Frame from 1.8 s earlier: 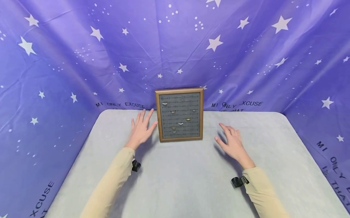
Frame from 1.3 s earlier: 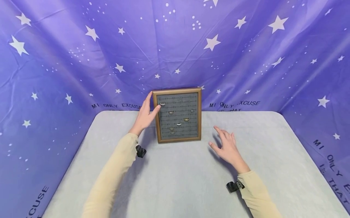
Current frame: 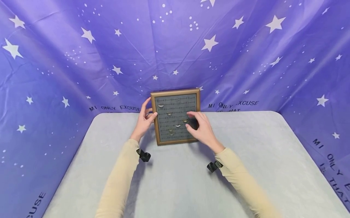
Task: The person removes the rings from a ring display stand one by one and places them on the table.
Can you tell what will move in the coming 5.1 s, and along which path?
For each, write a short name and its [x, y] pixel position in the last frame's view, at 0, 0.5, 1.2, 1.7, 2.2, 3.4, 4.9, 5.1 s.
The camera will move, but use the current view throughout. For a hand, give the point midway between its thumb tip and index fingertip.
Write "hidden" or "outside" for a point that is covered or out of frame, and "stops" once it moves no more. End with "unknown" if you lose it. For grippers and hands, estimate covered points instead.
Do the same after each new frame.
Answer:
silver ring: [161, 105] [161, 105] [161, 105] [161, 105] [161, 107] [166, 111] [193, 133] [197, 134]
right hand: [189, 119] [178, 111] [162, 108] [162, 107] [162, 107] [170, 112] [196, 136] [200, 137]

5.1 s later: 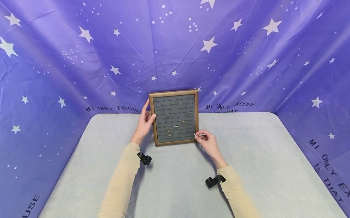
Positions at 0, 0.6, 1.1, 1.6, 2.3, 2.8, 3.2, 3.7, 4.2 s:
silver ring: [195, 134] [205, 139] [214, 138] [219, 139] hidden hidden hidden [219, 139] [219, 139]
right hand: [198, 137] [209, 141] [218, 140] [224, 140] [221, 138] [210, 129] [196, 128] [187, 127] [180, 123]

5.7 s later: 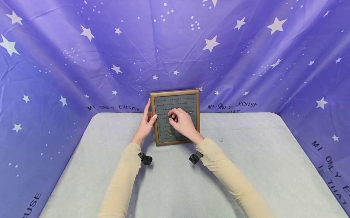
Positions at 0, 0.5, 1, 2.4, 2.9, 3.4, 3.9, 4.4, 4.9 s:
gold ring: [168, 114] [168, 116] [169, 117] [180, 126] [194, 129] [205, 131] [213, 134] [222, 136] [227, 137]
right hand: [171, 117] [171, 117] [171, 117] [184, 128] [197, 130] [209, 133] [217, 137] [226, 138] [232, 139]

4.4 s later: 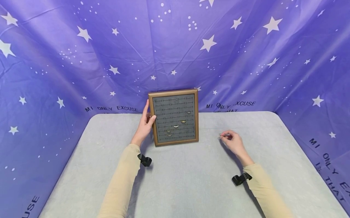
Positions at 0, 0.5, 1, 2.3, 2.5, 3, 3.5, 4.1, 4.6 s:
gold ring: [220, 135] [226, 136] [230, 138] hidden hidden hidden hidden hidden hidden
right hand: [224, 137] [230, 138] [234, 139] [224, 136] [221, 135] [213, 131] [207, 123] [200, 116] [193, 113]

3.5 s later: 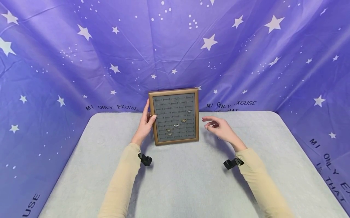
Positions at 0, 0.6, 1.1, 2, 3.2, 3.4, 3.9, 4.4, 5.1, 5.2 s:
thin metal ring: [189, 111] [189, 111] [189, 111] [189, 113] [194, 118] [194, 120] [199, 126] [205, 129] [210, 132] [211, 132]
right hand: [207, 123] [200, 116] [194, 113] [192, 114] [197, 119] [198, 121] [202, 127] [208, 131] [214, 133] [214, 133]

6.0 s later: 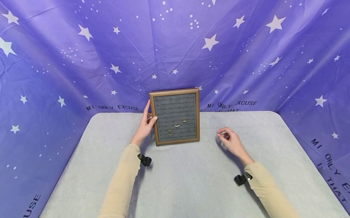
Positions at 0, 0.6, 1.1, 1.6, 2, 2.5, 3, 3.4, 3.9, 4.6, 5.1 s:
thin metal ring: [217, 133] [223, 135] [230, 135] [238, 137] [243, 137] [243, 137] [243, 137] [244, 138] hidden hidden [244, 137]
right hand: [221, 134] [226, 136] [233, 136] [242, 138] [247, 138] [248, 138] [248, 138] [249, 138] [246, 137] [229, 141] [220, 141]

